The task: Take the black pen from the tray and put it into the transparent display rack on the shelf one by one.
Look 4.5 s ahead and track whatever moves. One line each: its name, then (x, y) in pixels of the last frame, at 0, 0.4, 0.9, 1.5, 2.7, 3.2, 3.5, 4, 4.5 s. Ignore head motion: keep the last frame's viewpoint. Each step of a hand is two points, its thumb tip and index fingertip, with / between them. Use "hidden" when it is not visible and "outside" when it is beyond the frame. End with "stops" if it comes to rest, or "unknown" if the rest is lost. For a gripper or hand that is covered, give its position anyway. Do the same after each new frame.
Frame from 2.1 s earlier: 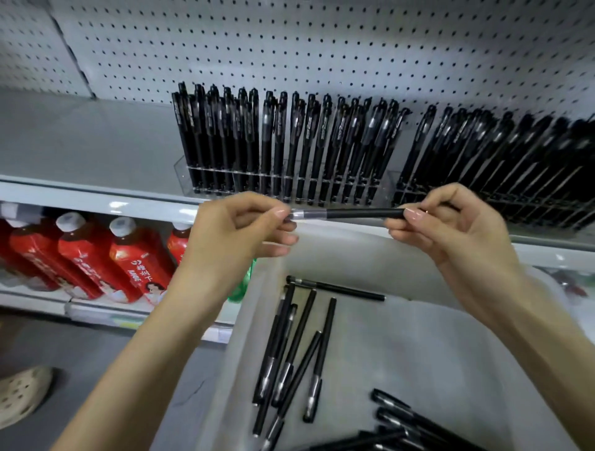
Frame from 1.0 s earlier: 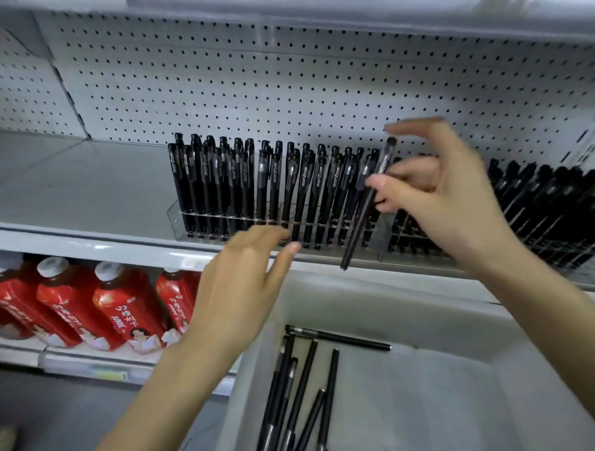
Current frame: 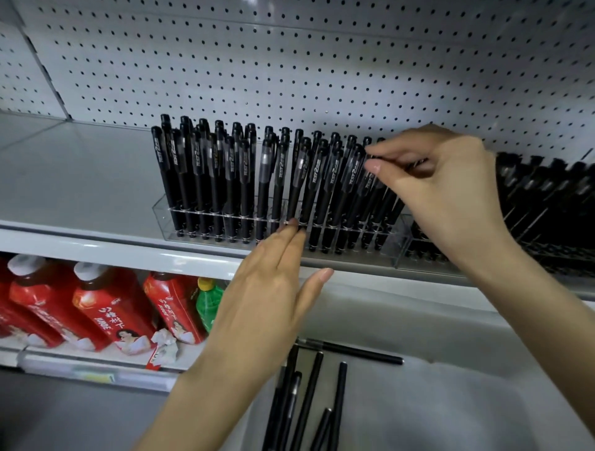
black pen: (354, 193) (366, 202) hidden hidden hidden hidden hidden hidden hidden
black pen: (338, 408) (338, 408) (328, 450) (382, 375) (397, 326) (434, 172) (405, 179) (382, 197) (380, 198)
left hand: (328, 265)/(303, 231) (328, 272)/(307, 224) (320, 307)/(303, 261) (318, 297)/(315, 267) (382, 256)/(376, 257) (353, 267)/(322, 230) (348, 270)/(318, 239) stops
right hand: (365, 158)/(364, 143) (390, 177)/(388, 158) (345, 408)/(331, 384) (432, 371)/(435, 363) (372, 311)/(370, 296) (432, 140)/(506, 95) (402, 149)/(456, 121) (382, 155)/(401, 146) (385, 157)/(399, 146)

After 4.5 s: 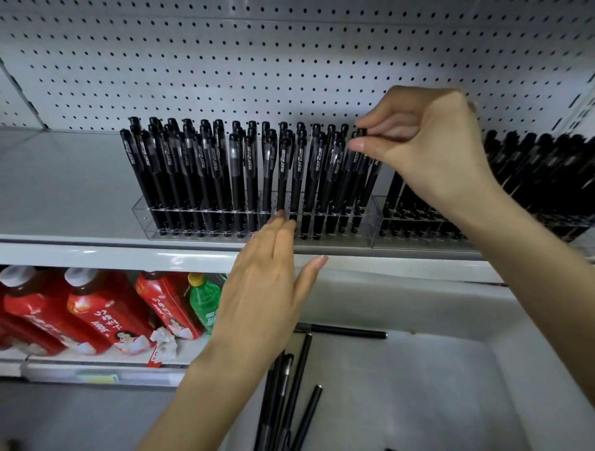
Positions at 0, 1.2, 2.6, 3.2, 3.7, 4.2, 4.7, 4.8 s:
black pen: (347, 181) (365, 197) hidden hidden hidden hidden hidden hidden
black pen: (307, 418) (307, 418) (368, 277) (372, 295) (424, 148) (377, 166) (362, 182) (357, 187)
left hand: (321, 251)/(292, 228) (320, 284)/(298, 250) (300, 287)/(311, 279) (352, 266)/(351, 275) (345, 258)/(312, 209) (343, 268)/(306, 211) stops
right hand: (347, 142)/(359, 131) (363, 235)/(365, 220) (465, 300)/(460, 299) (347, 304)/(347, 287) (425, 111)/(483, 63) (371, 134)/(397, 112) (358, 143)/(371, 134) (355, 151)/(364, 140)

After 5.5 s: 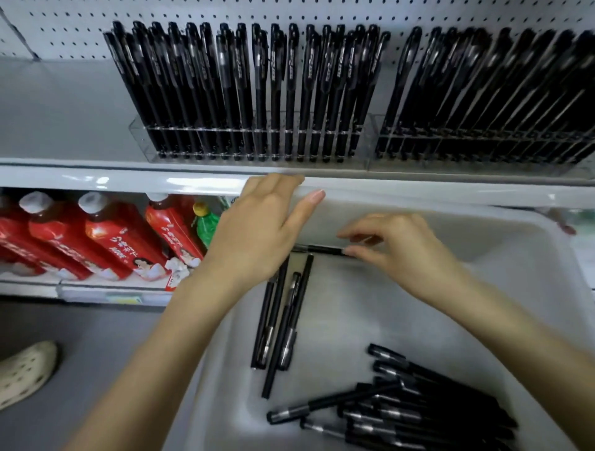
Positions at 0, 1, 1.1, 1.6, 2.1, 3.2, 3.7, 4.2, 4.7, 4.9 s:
black pen: (325, 250) (380, 224) (371, 204) (382, 140) (430, 25) (407, 60) hidden hidden hidden hidden
black pen: (297, 312) (297, 312) (297, 312) (297, 312) (297, 312) (297, 312) (280, 312) (296, 320) (327, 220) (332, 218)
left hand: (321, 189)/(306, 171) (353, 163)/(357, 154) (362, 148)/(362, 140) (351, 104)/(356, 98) (321, 147)/(298, 140) (271, 182)/(245, 150) (244, 244)/(239, 228) (215, 242)/(214, 225) (285, 184)/(291, 173) (303, 170)/(303, 162)
right hand: (342, 248)/(334, 233) (375, 249)/(387, 235) (364, 235)/(379, 217) (356, 135)/(377, 113) (421, 15)/outside (388, 80)/(395, 42) (287, 299)/(278, 271) (320, 303)/(322, 296) (347, 247)/(351, 236) (342, 246)/(344, 233)

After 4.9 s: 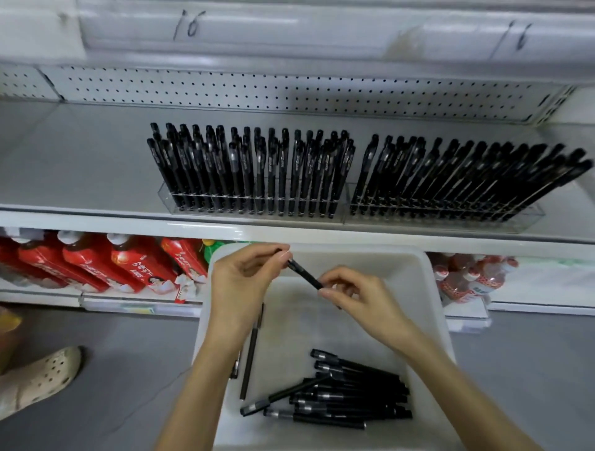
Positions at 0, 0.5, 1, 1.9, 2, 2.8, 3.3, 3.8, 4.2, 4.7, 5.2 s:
black pen: (309, 277) (352, 248) (396, 167) (377, 179) (370, 181) hidden hidden hidden hidden hidden hidden
black pen: (251, 352) (251, 352) (251, 352) (251, 352) (251, 352) (246, 350) (279, 296) (435, 180) (432, 150) (407, 163) (400, 167)
left hand: (288, 255)/(288, 244) (330, 221)/(333, 215) (326, 230)/(305, 208) (316, 228)/(299, 195) (288, 233)/(271, 198) (212, 288)/(222, 274) (235, 277)/(235, 260) (356, 235)/(346, 204) (362, 239)/(347, 214) (365, 241)/(349, 214) (370, 238)/(350, 213)
right hand: (318, 292)/(318, 286) (352, 232)/(362, 214) (406, 148)/(430, 124) (384, 157)/(390, 136) (388, 160)/(394, 144) (265, 328)/(263, 318) (310, 288)/(305, 279) (435, 163)/(470, 138) (425, 146)/(444, 123) (397, 158)/(399, 143) (396, 160)/(396, 145)

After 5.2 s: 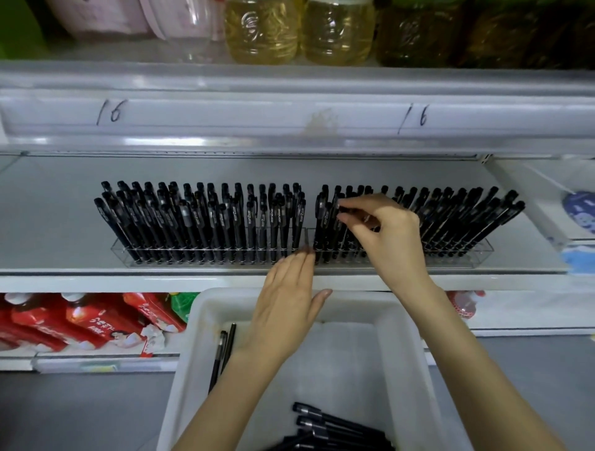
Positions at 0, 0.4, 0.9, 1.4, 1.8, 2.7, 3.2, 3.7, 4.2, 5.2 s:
black pen: (229, 348) (229, 348) (229, 348) (198, 397) (225, 393) (235, 397) (352, 263) (365, 223) (352, 224) hidden
left hand: (327, 288)/(308, 261) (224, 306)/(208, 275) (193, 350)/(203, 334) (191, 350)/(200, 331) (190, 349)/(200, 337) (182, 324)/(184, 302) (302, 279)/(294, 250) (318, 282)/(306, 262) (319, 284)/(308, 265) (185, 346)/(183, 323)
right hand: (343, 212)/(342, 198) (289, 293)/(283, 285) (236, 356)/(225, 336) (231, 356)/(225, 344) (259, 362)/(264, 355) (235, 383)/(237, 371) (362, 236)/(369, 213) (374, 199)/(383, 181) (362, 199)/(365, 181) (229, 359)/(224, 350)

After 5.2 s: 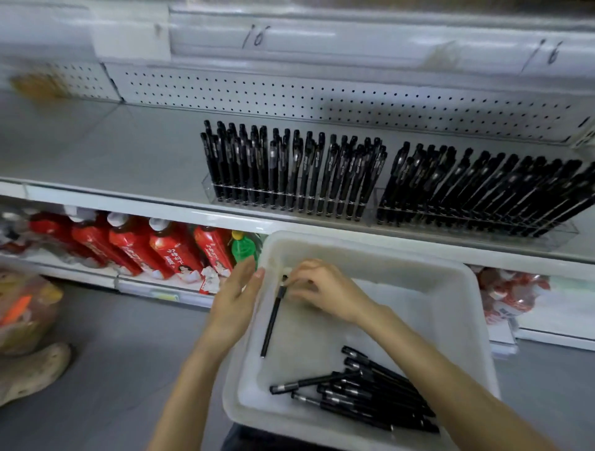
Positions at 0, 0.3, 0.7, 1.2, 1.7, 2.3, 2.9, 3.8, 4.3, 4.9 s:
black pen: (274, 316) (268, 318) (284, 322) (397, 267) (482, 170) (471, 170) (446, 184) hidden hidden hidden
black pen: (381, 369) (381, 369) (381, 369) (381, 369) (381, 369) (381, 369) (381, 369) (381, 369) (371, 362) (365, 336)
left hand: (261, 270)/(256, 254) (251, 279)/(253, 266) (239, 254)/(242, 238) (336, 207)/(348, 195) (369, 240)/(372, 211) (368, 244)/(373, 211) (373, 250)/(374, 213) (289, 299)/(267, 260) (289, 302)/(269, 263) (286, 296)/(270, 258)
right hand: (291, 292)/(287, 285) (278, 298)/(275, 289) (301, 303)/(305, 295) (395, 265)/(394, 251) (479, 161)/(509, 145) (467, 158)/(489, 144) (449, 170)/(452, 165) (356, 367)/(362, 360) (338, 356)/(351, 351) (336, 325)/(342, 318)

